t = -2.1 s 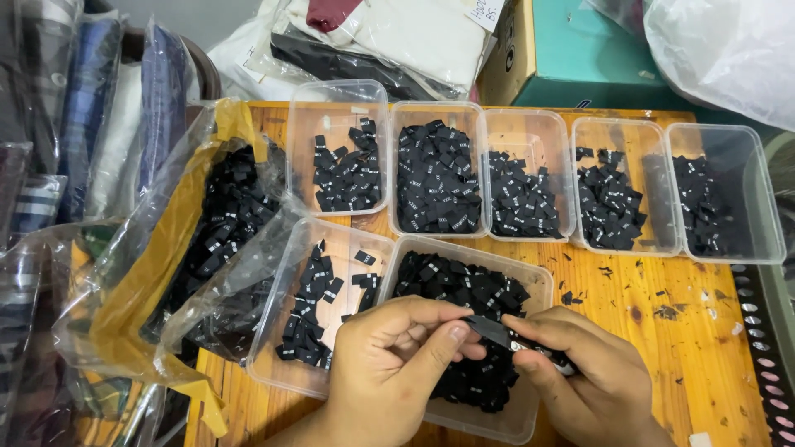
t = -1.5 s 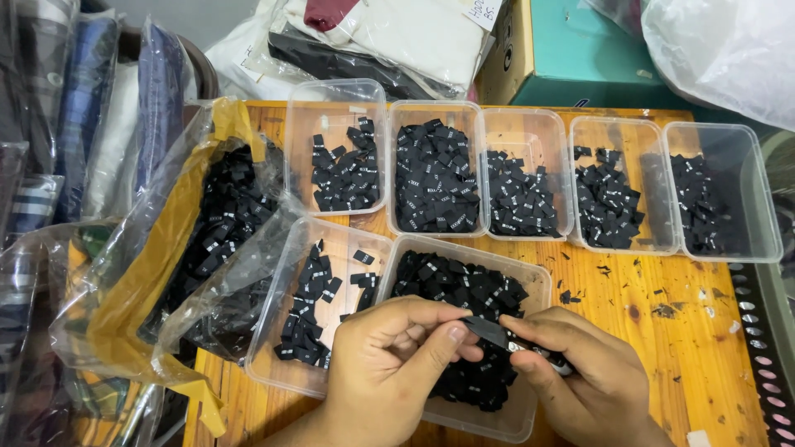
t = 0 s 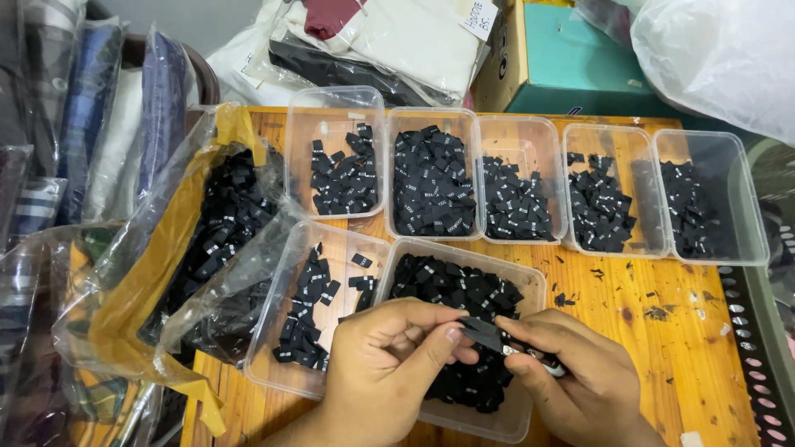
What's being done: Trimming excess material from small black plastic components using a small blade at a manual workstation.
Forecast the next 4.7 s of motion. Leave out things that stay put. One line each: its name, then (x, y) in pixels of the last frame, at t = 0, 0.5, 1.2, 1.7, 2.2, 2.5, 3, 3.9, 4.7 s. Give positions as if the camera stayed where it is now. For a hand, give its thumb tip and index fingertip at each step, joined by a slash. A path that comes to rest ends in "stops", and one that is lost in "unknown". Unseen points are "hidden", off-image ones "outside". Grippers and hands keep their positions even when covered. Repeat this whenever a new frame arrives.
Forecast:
left hand: (458, 332)/(463, 319) (461, 336)/(465, 324) (460, 337)/(468, 324) (461, 338)/(470, 328) (463, 337)/(469, 332) (461, 339)/(465, 334) (463, 338)/(469, 337) (462, 339)/(468, 339) (456, 334)/(459, 320)

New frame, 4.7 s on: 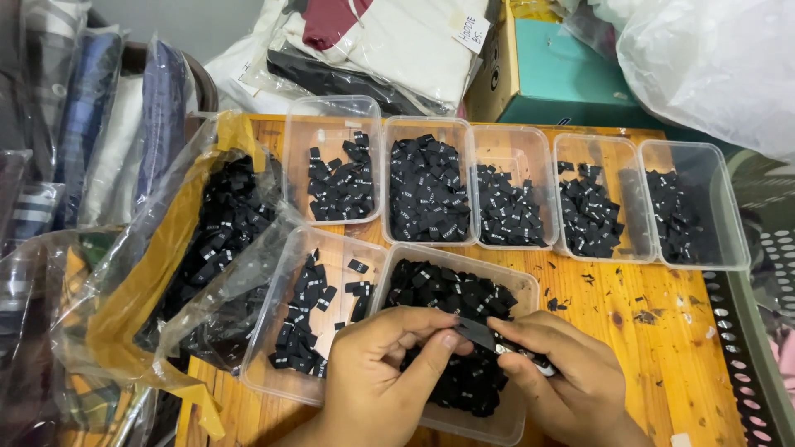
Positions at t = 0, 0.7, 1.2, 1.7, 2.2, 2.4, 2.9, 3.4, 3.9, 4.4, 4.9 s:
black thread snips: (503, 346) (497, 348) (496, 351) (496, 351) (500, 352) (498, 353) (496, 353) (499, 352) (496, 351) (516, 334) (516, 336)
left hand: (454, 336)/(456, 322) (449, 337)/(450, 328) (449, 337)/(451, 331) (449, 337)/(451, 331) (449, 339)/(450, 335) (448, 340)/(449, 335) (448, 341)/(451, 334) (449, 340)/(451, 337) (451, 342)/(452, 338) (439, 334)/(429, 314) (431, 341)/(456, 324)
right hand: (501, 358)/(496, 320) (495, 361)/(491, 323) (495, 364)/(491, 325) (495, 365)/(492, 325) (500, 365)/(493, 327) (498, 366)/(492, 327) (495, 366)/(490, 327) (497, 366)/(494, 326) (493, 363)/(490, 328) (515, 344)/(511, 311) (516, 349)/(512, 310)

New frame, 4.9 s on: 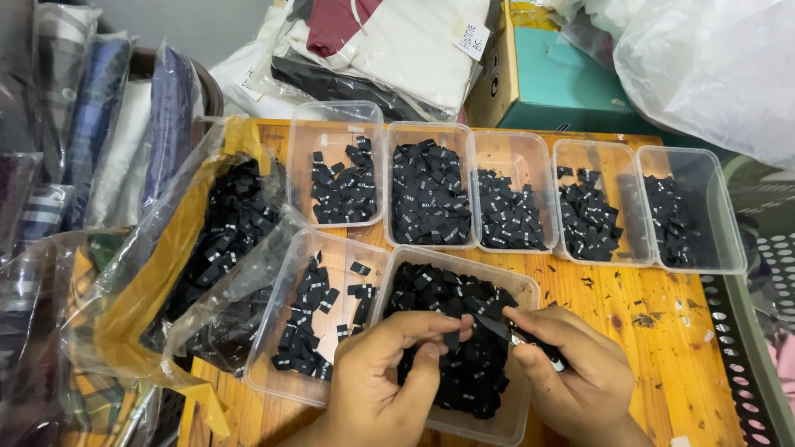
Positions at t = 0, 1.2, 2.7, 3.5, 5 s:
black thread snips: (517, 337) (525, 333) (529, 334) (492, 362) (490, 364)
small black size label: (451, 339) (451, 321) (440, 320) (444, 335) (447, 342)
left hand: (434, 341)/(458, 324) (450, 340)/(459, 333) (435, 329)/(433, 318) (442, 339)/(446, 335) (447, 348)/(449, 345)
right hand: (517, 349)/(512, 312) (524, 345)/(524, 308) (529, 349)/(518, 300) (491, 377)/(478, 331) (489, 380)/(477, 329)

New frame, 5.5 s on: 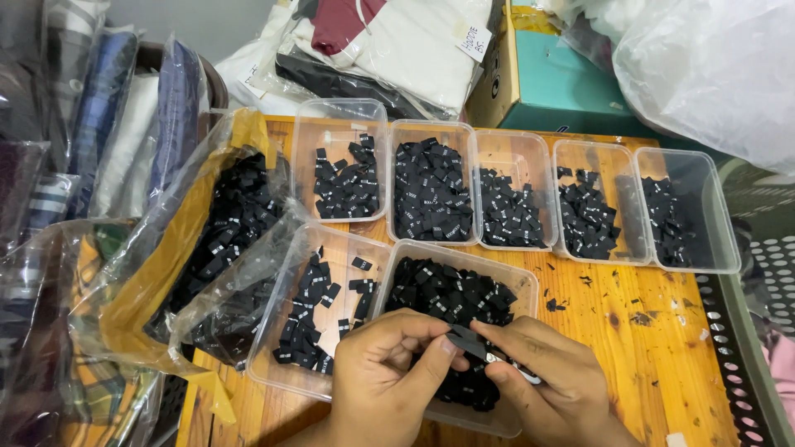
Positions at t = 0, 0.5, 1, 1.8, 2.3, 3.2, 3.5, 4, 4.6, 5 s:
small black size label: (451, 333) (452, 336) (452, 337) (454, 343) stops
left hand: (450, 339)/(454, 335) (451, 339)/(457, 339) (452, 339)/(457, 339) (462, 347)/(463, 347) (461, 346)/(462, 346) (452, 344)/(458, 347) (454, 346)/(459, 349) (459, 349)/(462, 354) (462, 352)/(462, 363) (460, 350)/(461, 361)

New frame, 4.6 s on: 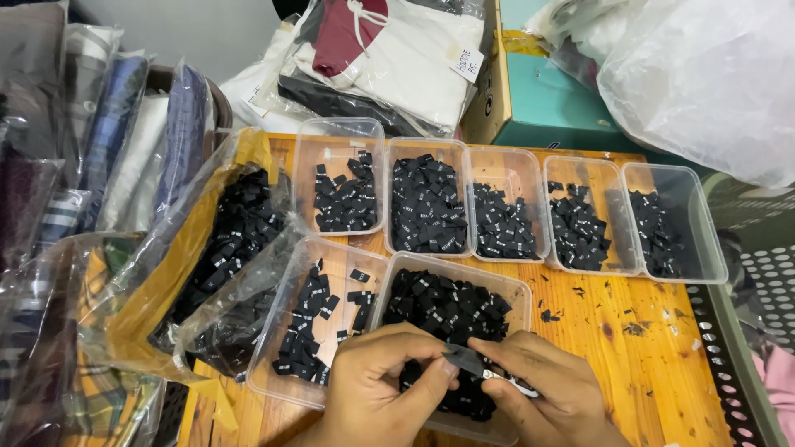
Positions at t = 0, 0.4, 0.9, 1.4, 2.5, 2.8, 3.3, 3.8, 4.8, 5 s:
black thread snips: (491, 371) (490, 370) (526, 334) (497, 360) (490, 368) stops
left hand: (455, 357)/(455, 367) (454, 356)/(455, 366) (450, 344)/(458, 333) (449, 346)/(454, 338) (451, 350)/(455, 355) (451, 349)/(454, 356) (452, 353)/(454, 359) (454, 351)/(458, 358) (450, 356)/(454, 367) (446, 354)/(450, 361)
right hand: (488, 383)/(477, 338) (487, 381)/(476, 337) (523, 343)/(515, 306) (495, 375)/(487, 328) (488, 380)/(476, 335) stops

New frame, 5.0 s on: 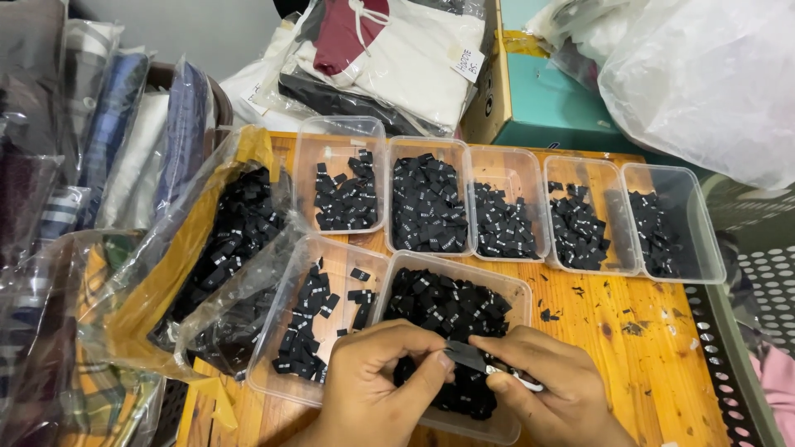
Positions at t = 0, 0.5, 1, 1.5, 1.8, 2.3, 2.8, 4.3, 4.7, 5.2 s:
black thread snips: (493, 366) (498, 359) (516, 327) (521, 329) (539, 349) (535, 363) (492, 228) (473, 322) (472, 334) (519, 309)
small black size label: (447, 350) (447, 340) (450, 346) (457, 351) (476, 330) (484, 333) hidden hidden hidden hidden
left hand: (448, 351)/(452, 359) (444, 345)/(447, 346) (448, 350)/(450, 343) (447, 361)/(465, 336) (455, 366)/(478, 339) (456, 376)/(483, 336) (400, 312)/(407, 296) (424, 297)/(428, 292) (424, 289)/(428, 287) (445, 312)/(450, 291)
right hand: (493, 378)/(477, 336) (498, 371)/(482, 329) (524, 336)/(520, 293) (526, 340)/(547, 291) (503, 343)/(514, 296) (489, 346)/(488, 345) (459, 231)/(472, 225) (471, 333)/(458, 311) (475, 337)/(451, 303) (469, 313)/(465, 299)

